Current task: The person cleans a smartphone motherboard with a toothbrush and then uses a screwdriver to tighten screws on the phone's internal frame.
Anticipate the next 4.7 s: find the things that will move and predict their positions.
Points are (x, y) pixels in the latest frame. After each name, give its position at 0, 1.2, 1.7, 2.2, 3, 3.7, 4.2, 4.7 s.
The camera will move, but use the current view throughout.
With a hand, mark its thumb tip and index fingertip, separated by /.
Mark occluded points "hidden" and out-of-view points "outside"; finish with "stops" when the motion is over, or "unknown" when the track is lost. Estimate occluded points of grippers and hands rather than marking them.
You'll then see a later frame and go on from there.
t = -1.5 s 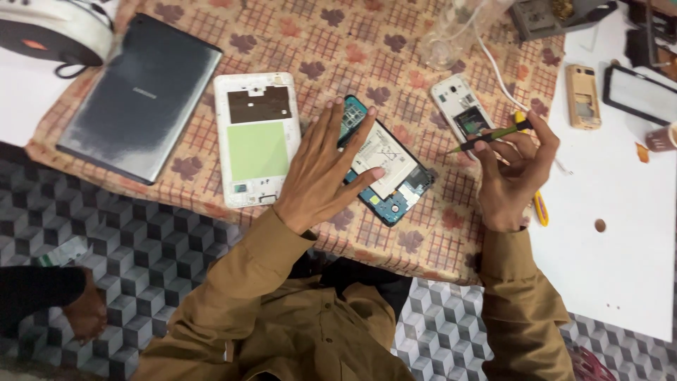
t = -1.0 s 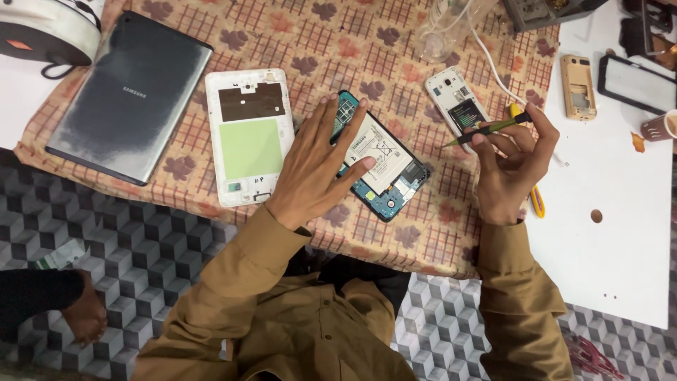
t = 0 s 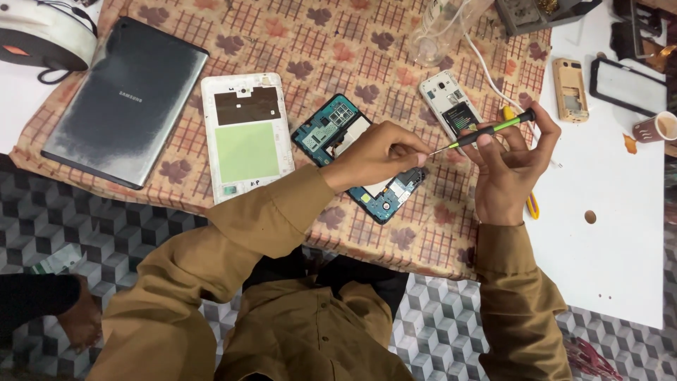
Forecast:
green and black screwdriver: (486, 131) (486, 134) (488, 137) (489, 136) (484, 137) (495, 151) (460, 193) (445, 196)
left hand: (425, 163)/(430, 156) (429, 163)/(428, 162) (427, 161)/(427, 160) (426, 159)/(426, 159) (431, 160)/(428, 161) (360, 196)/(332, 125) (356, 204)/(325, 128) (355, 201)/(324, 128)
right hand: (481, 135)/(531, 103) (481, 136)/(532, 105) (482, 137)/(536, 106) (484, 137)/(538, 115) (473, 141)/(526, 120) (483, 155)/(542, 135) (452, 201)/(502, 185) (442, 205)/(486, 188)

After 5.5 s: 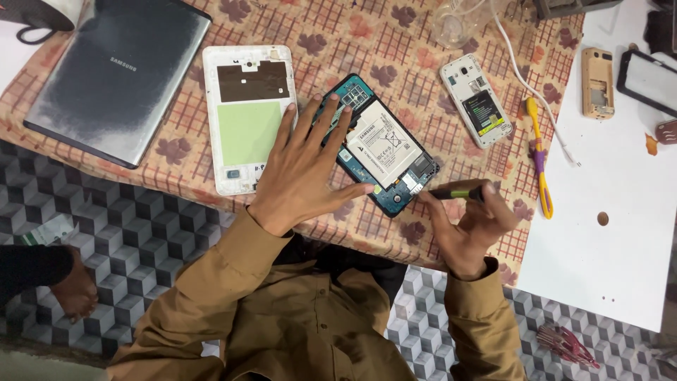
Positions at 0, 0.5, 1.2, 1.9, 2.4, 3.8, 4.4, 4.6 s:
green and black screwdriver: (452, 194) (446, 189) (449, 185) (446, 183) (451, 187) (456, 181) (451, 181) (448, 186)
right hand: (428, 197)/(481, 189) (420, 196)/(471, 183) (431, 191)/(480, 178) (427, 198)/(480, 175) (425, 199)/(481, 184) (428, 192)/(491, 171) (426, 195)/(481, 172) (423, 187)/(480, 178)

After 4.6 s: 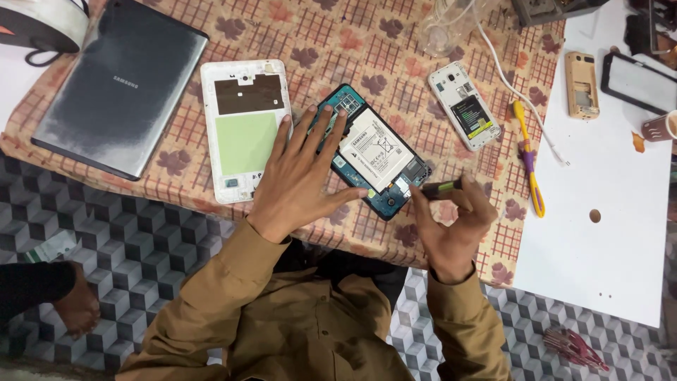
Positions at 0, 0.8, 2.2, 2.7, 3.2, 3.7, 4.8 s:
left hand: (367, 198)/(339, 115) (364, 179)/(343, 115) (357, 170)/(343, 115) stops
right hand: (416, 189)/(468, 178) (427, 192)/(477, 168) (414, 207)/(462, 178) (412, 194)/(464, 164) (420, 194)/(462, 164) (423, 200)/(453, 176) (417, 201)/(468, 171)

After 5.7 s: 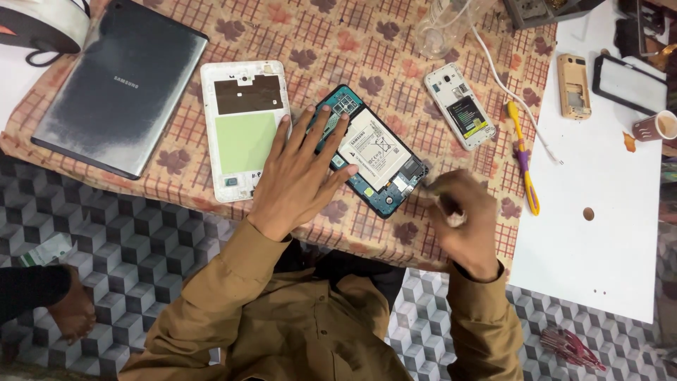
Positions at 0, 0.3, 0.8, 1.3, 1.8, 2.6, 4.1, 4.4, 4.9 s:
green and black screwdriver: (442, 201) (411, 200) (395, 202) (404, 210) (417, 200) (402, 207) (408, 221) (428, 213) (453, 162)
left hand: (354, 170)/(342, 117) (355, 171)/(342, 116) (361, 189)/(343, 117) (360, 192)/(338, 120) (361, 192)/(339, 118) (362, 190)/(339, 118) (360, 190)/(356, 144) (358, 191)/(354, 141) (360, 190)/(351, 138)
right hand: (437, 205)/(436, 189) (411, 204)/(410, 189) (406, 208)/(415, 202) (416, 213)/(417, 204) (412, 207)/(418, 189) (410, 209)/(410, 192) (411, 227)/(414, 207) (428, 216)/(427, 203) (456, 172)/(452, 157)

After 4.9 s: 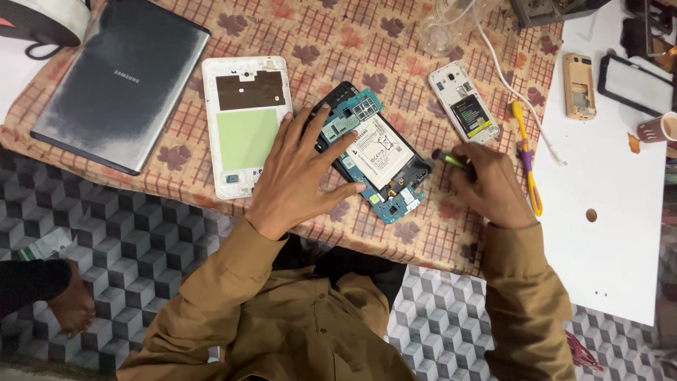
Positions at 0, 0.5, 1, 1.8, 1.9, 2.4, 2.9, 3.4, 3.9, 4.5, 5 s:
green and black screwdriver: (455, 161) (460, 151) (421, 215) (417, 208) (417, 208) (412, 201) (412, 197) (402, 229) (398, 235) (399, 236) (398, 241)
teal motherboard: (359, 179) (360, 178) (358, 176) (360, 174) (359, 174) (359, 175) (355, 168) stops
left hand: (361, 189)/(352, 135) (362, 189)/(350, 124) (362, 189)/(332, 117) (361, 186)/(330, 113) (361, 186)/(330, 115) (352, 171)/(326, 116) (359, 178)/(327, 114) (360, 183)/(325, 114) (356, 179)/(323, 116) (359, 174)/(323, 117) (359, 182)/(323, 117)
right hand: (458, 171)/(454, 155) (459, 155)/(459, 142) (404, 223)/(410, 194) (412, 215)/(409, 191) (412, 215)/(407, 189) (407, 211)/(402, 185) (403, 206)/(402, 178) (404, 225)/(395, 200) (394, 226)/(392, 202) (399, 228)/(394, 201) (400, 228)/(393, 207)

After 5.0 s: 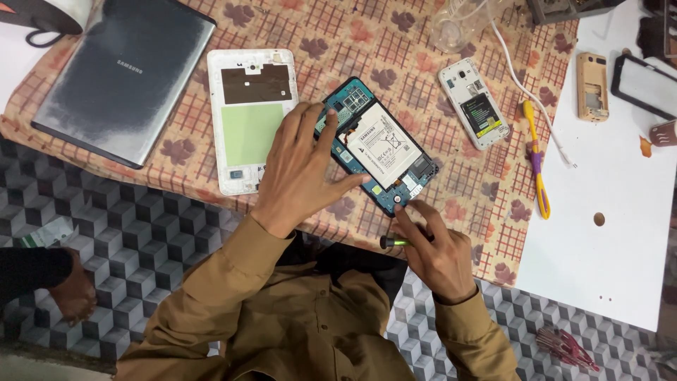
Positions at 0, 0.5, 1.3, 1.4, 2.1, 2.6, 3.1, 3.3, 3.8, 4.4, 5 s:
green and black screwdriver: (401, 242) (399, 244) (408, 221) (408, 220) (419, 212) (413, 216) (418, 213) (422, 212) (416, 220) (412, 219) (426, 217)
left hand: (364, 181)/(328, 114) (383, 190)/(334, 120) (386, 198)/(338, 113) (386, 196)/(338, 113) (384, 196)/(343, 111) stops
right hand: (404, 229)/(397, 208) (402, 232)/(393, 211) (418, 218)/(402, 184) (413, 223)/(402, 187) (426, 211)/(404, 181) (422, 212)/(402, 191) (427, 211)/(402, 187) (430, 212)/(405, 182) (427, 212)/(404, 189) (415, 212)/(402, 188) (433, 212)/(422, 181)

